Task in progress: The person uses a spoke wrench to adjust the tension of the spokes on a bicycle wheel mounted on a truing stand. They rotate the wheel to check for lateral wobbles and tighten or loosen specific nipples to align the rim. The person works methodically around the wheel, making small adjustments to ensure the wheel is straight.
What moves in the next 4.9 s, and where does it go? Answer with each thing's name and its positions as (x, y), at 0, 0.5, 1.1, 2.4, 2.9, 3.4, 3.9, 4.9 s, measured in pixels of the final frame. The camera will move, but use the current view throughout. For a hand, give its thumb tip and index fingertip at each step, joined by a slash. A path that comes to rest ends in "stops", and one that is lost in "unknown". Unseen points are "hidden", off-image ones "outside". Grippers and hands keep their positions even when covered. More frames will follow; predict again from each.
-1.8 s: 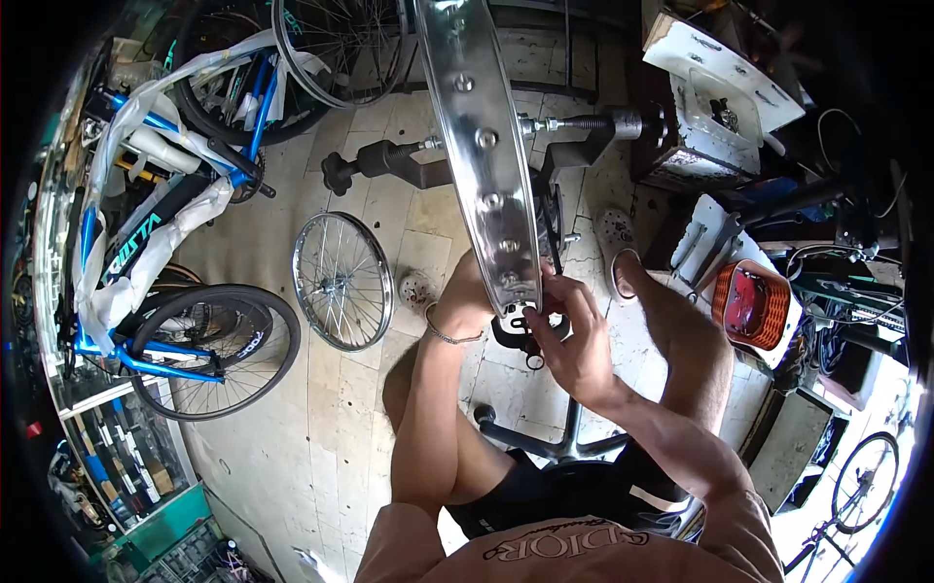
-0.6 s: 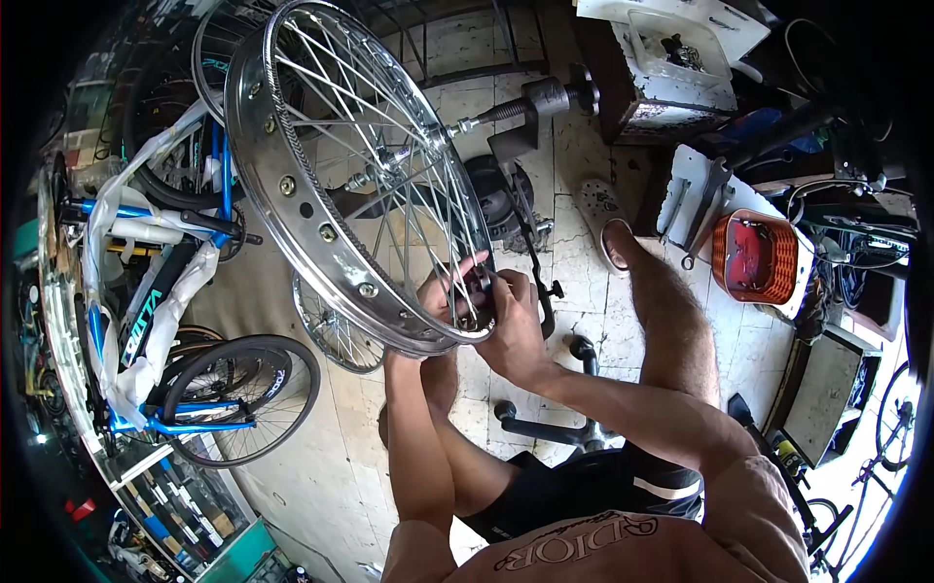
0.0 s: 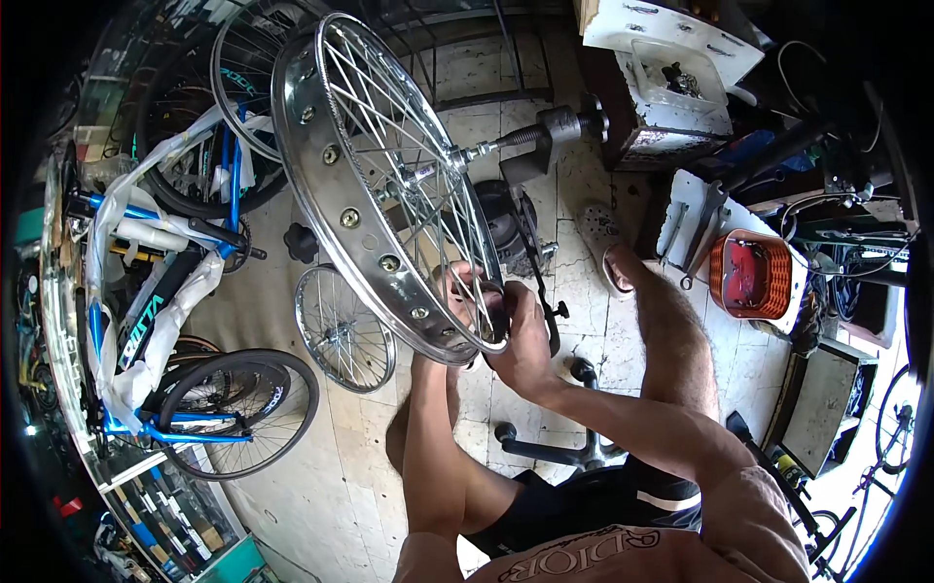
chrome spoked wheel with wide rim: (397, 178) (396, 181) (396, 184) (413, 194) (411, 183) (383, 195) (385, 189) (395, 182)
small round spoke wrench: (473, 296) (479, 297) (474, 298) hidden hidden (461, 319) (464, 308) hidden
left hand: (494, 296)/(481, 274) (491, 304)/(482, 279) (498, 302)/(479, 281) (432, 292)/(433, 263) (441, 297)/(435, 268) (475, 315)/(468, 290) (468, 314)/(465, 289) (464, 299)/(464, 288)
right hand: (478, 332)/(508, 286) (479, 334)/(505, 285) (477, 343)/(508, 292) (493, 350)/(497, 328) (484, 348)/(495, 332) (511, 334)/(506, 293) (506, 326)/(496, 289) (509, 328)/(502, 296)

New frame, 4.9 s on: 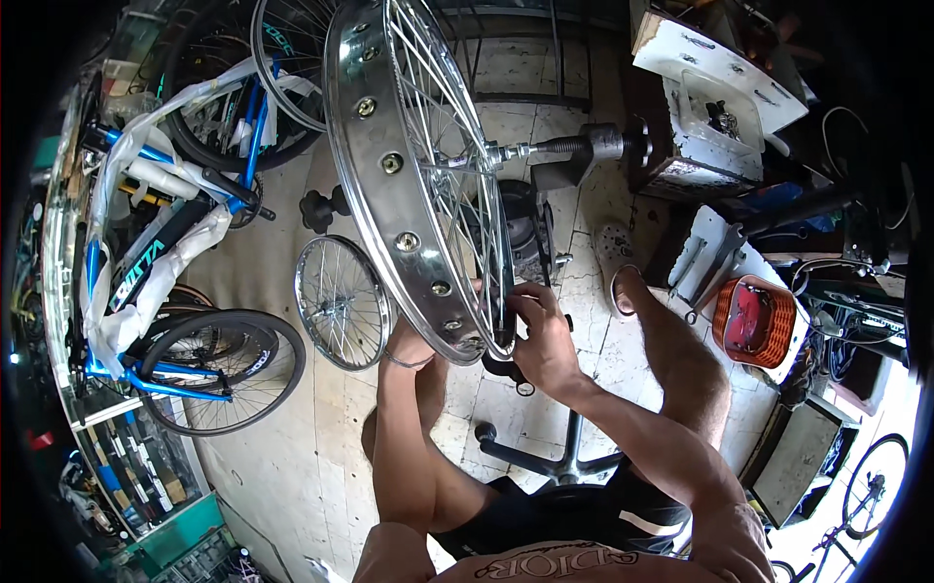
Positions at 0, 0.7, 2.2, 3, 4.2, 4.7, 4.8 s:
left hand: (473, 298)/(473, 286) (476, 305)/(475, 291) (478, 297)/(474, 284) (483, 305)/(476, 286) (479, 310)/(472, 293) (457, 310)/(452, 294) (454, 308)/(447, 292)

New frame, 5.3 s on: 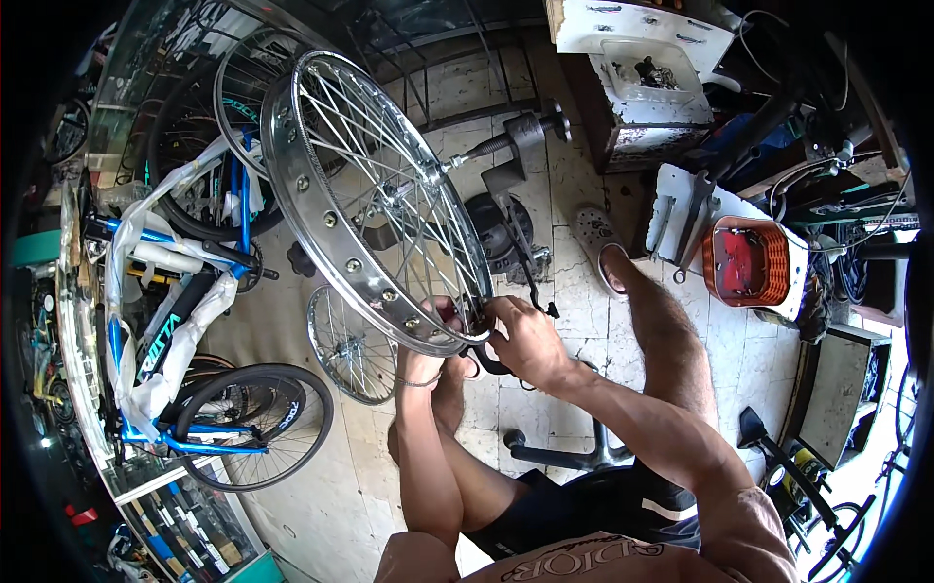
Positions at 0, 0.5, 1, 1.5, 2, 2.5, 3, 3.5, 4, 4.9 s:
chrome spoked wheel with wide rim: (379, 197) (392, 193) (396, 193) (405, 188) (430, 176) (442, 163) (447, 166) (436, 170) (433, 172) (396, 190)
small round spoke wrench: (458, 313) hidden hidden hidden hidden (489, 287) (471, 290) (467, 292) (463, 293) hidden
left hand: (459, 315)/(452, 306) (464, 315)/(461, 292) (459, 304)/(456, 292) (479, 312)/(483, 292) (475, 301)/(477, 299) (496, 299)/(499, 287) (483, 308)/(489, 295) (488, 292)/(488, 275) (482, 299)/(487, 288) (479, 326)/(480, 281)
right hand: (491, 332)/(494, 311) (493, 331)/(496, 295) (493, 332)/(497, 298) (494, 323)/(496, 296) (496, 317)/(507, 284) (500, 315)/(500, 297) (504, 313)/(502, 300) (500, 317)/(506, 290) (497, 311)/(496, 298) (502, 327)/(492, 283)

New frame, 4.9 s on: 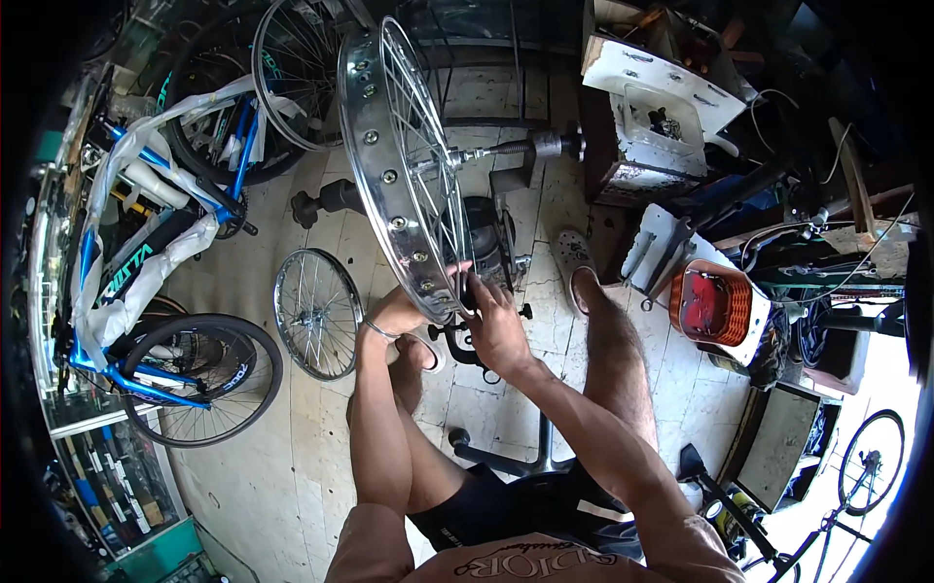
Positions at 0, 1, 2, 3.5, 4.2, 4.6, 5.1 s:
chrome spoked wheel with wide rim: (409, 168) (395, 170) (388, 174) (395, 171) (450, 160) (449, 157) (421, 173)
left hand: (457, 312)/(465, 271) (442, 295)/(444, 281) (462, 303)/(454, 281) (440, 295)/(439, 286) (464, 297)/(472, 282) (462, 300)/(469, 281) (469, 285)/(463, 265)
right hand: (477, 318)/(476, 275) (468, 322)/(480, 292) (476, 319)/(479, 288) (474, 323)/(477, 283) (481, 318)/(482, 299) (481, 315)/(487, 297) (481, 320)/(489, 287)

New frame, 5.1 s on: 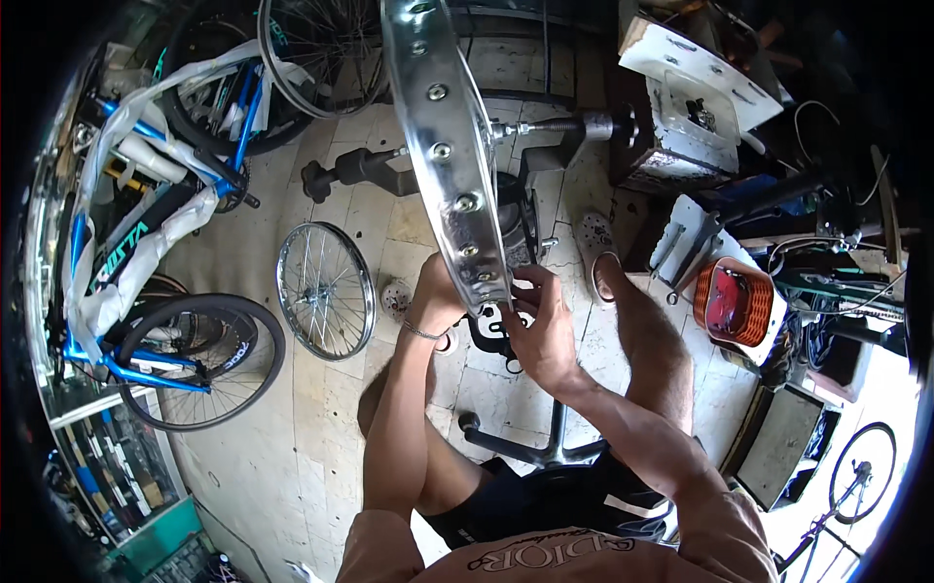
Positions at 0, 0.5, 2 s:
chrome spoked wheel with wide rim: (450, 146) (417, 145) (409, 147)
left hand: (501, 273)/(494, 250) (469, 287)/(466, 265) (403, 272)/(404, 252)
right hand: (508, 309)/(519, 274) (494, 310)/(503, 269) (483, 298)/(485, 293)

